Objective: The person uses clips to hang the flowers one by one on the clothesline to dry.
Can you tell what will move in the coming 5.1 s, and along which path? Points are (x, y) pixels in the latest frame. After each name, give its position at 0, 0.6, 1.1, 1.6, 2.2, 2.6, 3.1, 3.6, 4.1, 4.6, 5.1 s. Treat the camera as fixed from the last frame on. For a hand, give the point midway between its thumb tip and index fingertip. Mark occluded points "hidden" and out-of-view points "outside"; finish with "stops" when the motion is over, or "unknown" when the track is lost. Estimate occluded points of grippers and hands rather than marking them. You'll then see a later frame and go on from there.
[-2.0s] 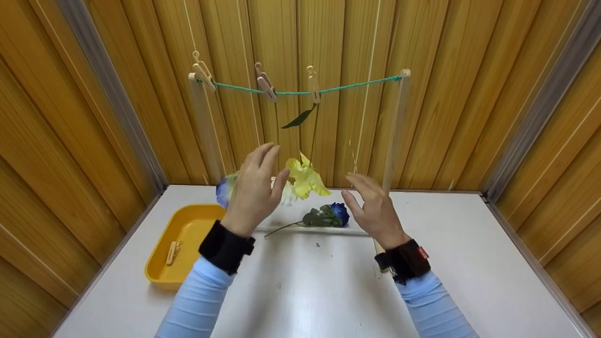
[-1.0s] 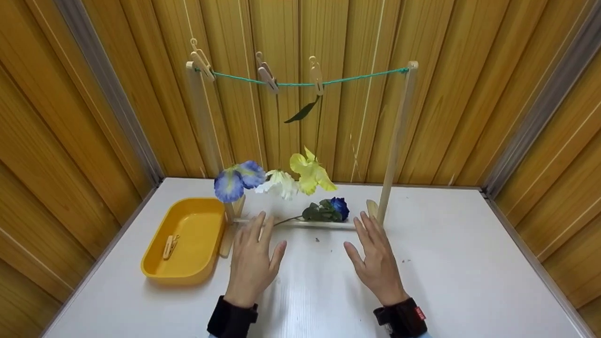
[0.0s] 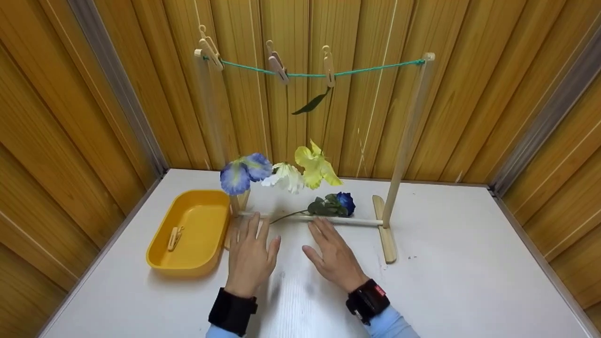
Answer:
beige clothespin: (175, 238) (175, 238) (175, 238) hidden hidden hidden hidden hidden hidden (229, 227) (271, 226)
left hand: (277, 231) (262, 230) (243, 218) (224, 215) (207, 222) (200, 234) (203, 247) (200, 253) (207, 245) (237, 226) (276, 221)
right hand: (313, 238) (287, 229) (278, 222) (274, 215) (264, 222) (262, 225) (266, 226) (271, 226) (275, 226) (281, 221) (298, 222)

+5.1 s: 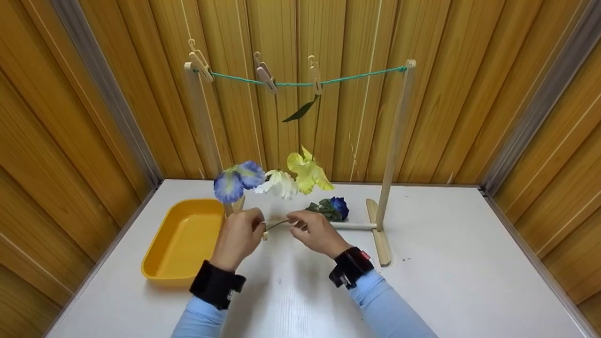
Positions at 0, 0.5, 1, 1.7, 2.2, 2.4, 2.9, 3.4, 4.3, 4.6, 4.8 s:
beige clothespin: (264, 232) (301, 243) (311, 242) (311, 238) (303, 243) (303, 241) (303, 242) (300, 242) (295, 241) stops
left hand: (269, 227) (302, 238) (315, 240) (319, 240) (309, 245) (311, 244) (311, 244) (304, 246) stops
right hand: (292, 228) (306, 248) (316, 252) (320, 247) (314, 251) (313, 251) (312, 249) (316, 247) (311, 219) (305, 220) (307, 224)

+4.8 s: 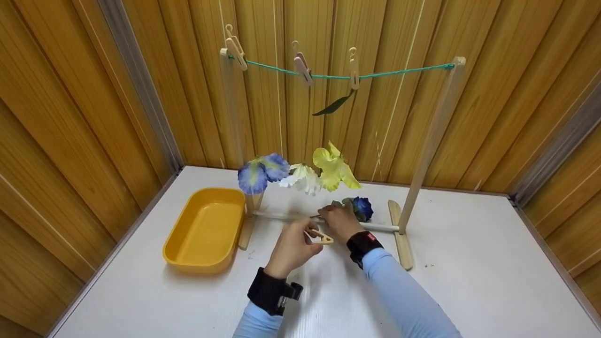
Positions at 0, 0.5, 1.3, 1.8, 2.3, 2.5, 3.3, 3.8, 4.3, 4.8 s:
beige clothespin: (321, 238) (321, 239) (321, 239) (318, 237) (311, 234) (310, 233) (317, 230) (329, 216) (349, 189) hidden
dark blue rose with leafy stem: (346, 209) (356, 213) (377, 243) (375, 243) (374, 243) (376, 242) (389, 235) (382, 235) (387, 225) hidden
left hand: (324, 243) (324, 243) (325, 244) (322, 242) (315, 238) (313, 238) (321, 235) (334, 220) (358, 191) unknown
right hand: (327, 221) (336, 223) (352, 250) (341, 248) (335, 247) (337, 242) (356, 218) (372, 210) (391, 195) unknown

